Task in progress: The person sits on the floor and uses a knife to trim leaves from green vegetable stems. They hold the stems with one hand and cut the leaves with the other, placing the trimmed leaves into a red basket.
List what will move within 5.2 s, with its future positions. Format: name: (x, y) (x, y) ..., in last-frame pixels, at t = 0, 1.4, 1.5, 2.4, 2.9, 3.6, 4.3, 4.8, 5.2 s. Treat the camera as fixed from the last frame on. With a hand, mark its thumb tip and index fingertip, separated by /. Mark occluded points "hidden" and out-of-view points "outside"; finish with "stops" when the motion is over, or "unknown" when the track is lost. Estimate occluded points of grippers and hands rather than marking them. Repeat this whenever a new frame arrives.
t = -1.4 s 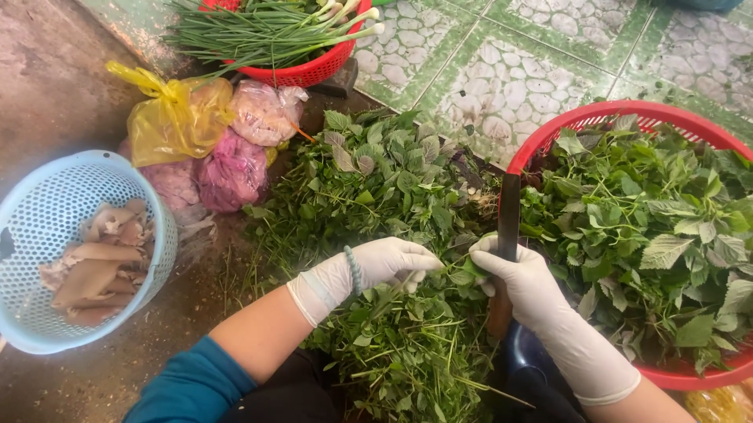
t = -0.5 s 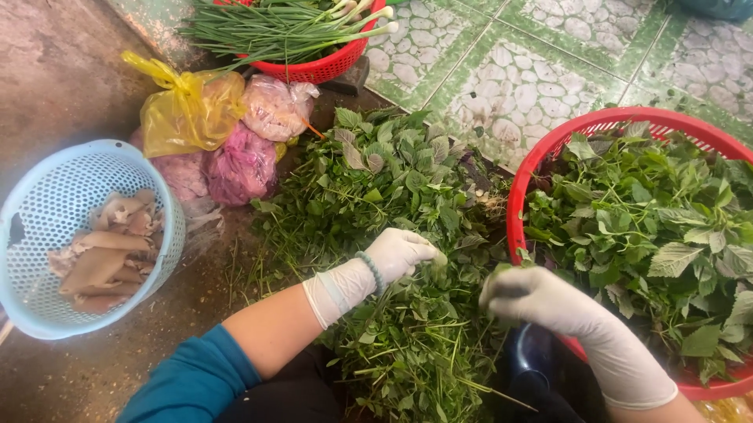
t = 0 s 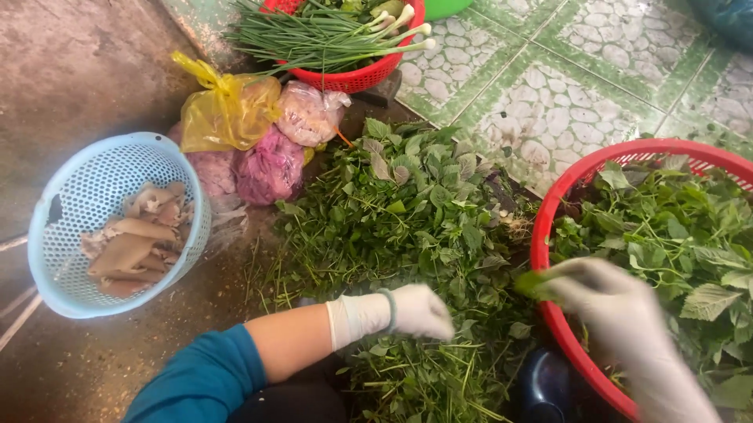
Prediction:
knife with wooden handle: hidden (569, 306) (534, 318) (691, 306) (656, 290) (651, 295) (605, 289) (604, 290) (586, 289)
large bunch of leafy greens: hidden hidden hidden (407, 213) (413, 212) (418, 183) (431, 225) (444, 252) hidden
left hand: (450, 333)/(455, 331) (482, 272)/(474, 269) (490, 282)/(484, 277) (402, 284)/(390, 221) (411, 263)/(406, 221) (373, 195)/(381, 208) (398, 248)/(398, 242) (387, 246)/(402, 221) (410, 221)/(413, 210)
right hand: (542, 286)/(538, 279) (558, 268)/(539, 236) (494, 272)/(484, 256) (699, 253)/(718, 243) (650, 241)/(662, 235) (646, 253)/(649, 245) (597, 244)/(595, 236) (597, 249)/(593, 240) (591, 248)/(553, 244)

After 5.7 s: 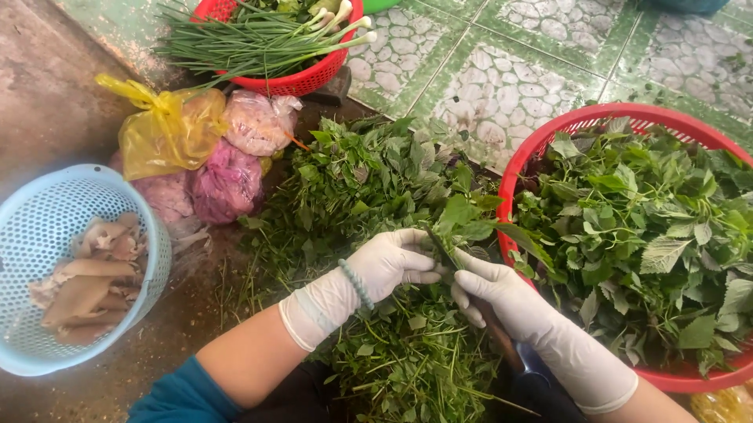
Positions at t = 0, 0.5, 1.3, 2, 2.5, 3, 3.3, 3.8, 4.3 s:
knife with wooden handle: (473, 296) (488, 300) (509, 306) (588, 255) (499, 280) (477, 308) (620, 225) (481, 294) (624, 231)
leafy green sprig: (456, 233) (445, 241) (460, 272) hidden hidden hidden hidden hidden hidden
leafy green sprig: hidden hidden hidden (395, 245) (426, 232) (449, 241) (461, 265) (446, 230) (453, 350)
left hand: (434, 264)/(439, 244) (443, 260)/(432, 234) (470, 301)/(466, 288) (364, 248)/(360, 248) (397, 234)/(401, 230) (436, 266)/(440, 266) (435, 245)/(440, 234) (428, 233)/(430, 223) (455, 360)/(456, 337)
right hand: (458, 276)/(439, 254) (494, 248)/(500, 212) (481, 279)/(471, 268) (604, 216)/(583, 233) (488, 262)/(489, 296) (442, 274)/(452, 299) (638, 177)/(619, 188) (467, 268)/(446, 242) (648, 178)/(611, 189)

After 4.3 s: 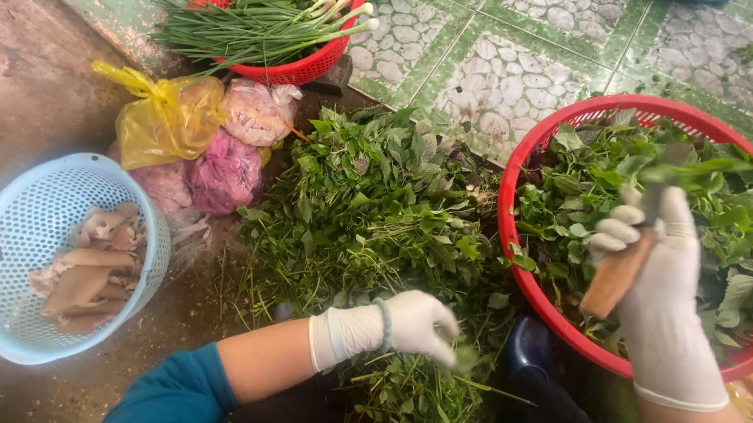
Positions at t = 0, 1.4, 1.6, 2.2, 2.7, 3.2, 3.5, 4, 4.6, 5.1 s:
knife with wooden handle: (641, 235) (492, 280) (490, 279) (472, 294) (478, 273) (490, 276) (543, 279) (502, 293) (620, 258) (459, 298)
handful of leafy green stems: hidden (399, 183) (408, 189) (427, 197) (414, 210) (417, 212) (417, 217) (412, 213) (413, 228) (429, 202)
left hand: (461, 363)/(462, 338) (362, 226)/(358, 214) (366, 219)/(369, 203) (420, 252)/(421, 239) (432, 260)/(412, 244) (418, 264)/(387, 229) (423, 270)/(416, 259) (421, 268)/(400, 234) (423, 278)/(414, 266) (417, 262)/(405, 249)
right hand: (670, 180)/(630, 190) (473, 256)/(465, 253) (473, 260)/(465, 256) (465, 277)/(446, 241) (523, 265)/(472, 259) (496, 239)/(486, 259) (562, 219)/(547, 226) (469, 277)/(461, 223) (648, 200)/(647, 215) (432, 253)/(435, 280)

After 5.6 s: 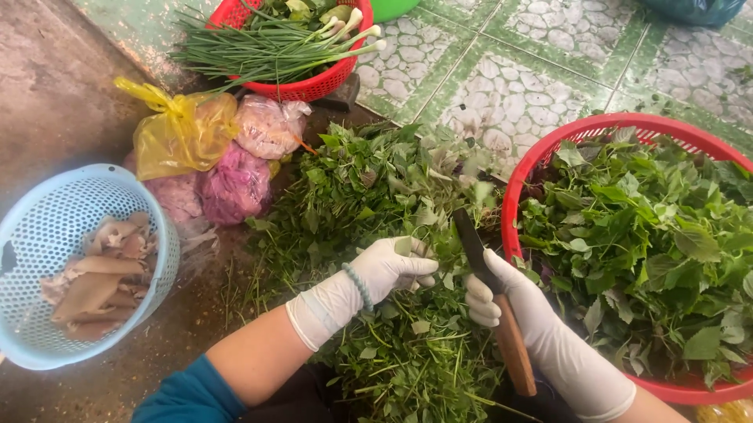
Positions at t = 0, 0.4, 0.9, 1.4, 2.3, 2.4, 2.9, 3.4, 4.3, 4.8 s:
knife with wooden handle: (494, 296) (471, 291) (545, 289) (540, 296) (525, 305) (523, 306) (519, 315) (523, 303) (545, 301) (547, 279)
handful of leafy green stems: (433, 223) (435, 234) (436, 241) (440, 247) (451, 261) (449, 266) (444, 259) (447, 257) (442, 294) (443, 278)
left hand: (436, 265)/(424, 257) (437, 278)/(427, 263) (436, 282)/(425, 266) (431, 290)/(429, 278) (434, 303)/(434, 287) (443, 295)/(443, 282) (439, 270)/(430, 258) (445, 274)/(432, 262) (425, 307)/(430, 296) (427, 281)/(426, 274)
right hand: (485, 250)/(479, 285) (457, 287)/(453, 254) (538, 234)/(523, 269) (507, 238)/(508, 208) (485, 270)/(494, 289) (490, 247)/(491, 272) (485, 284)/(479, 227) (503, 239)/(490, 244) (536, 248)/(475, 247) (537, 239)/(519, 274)

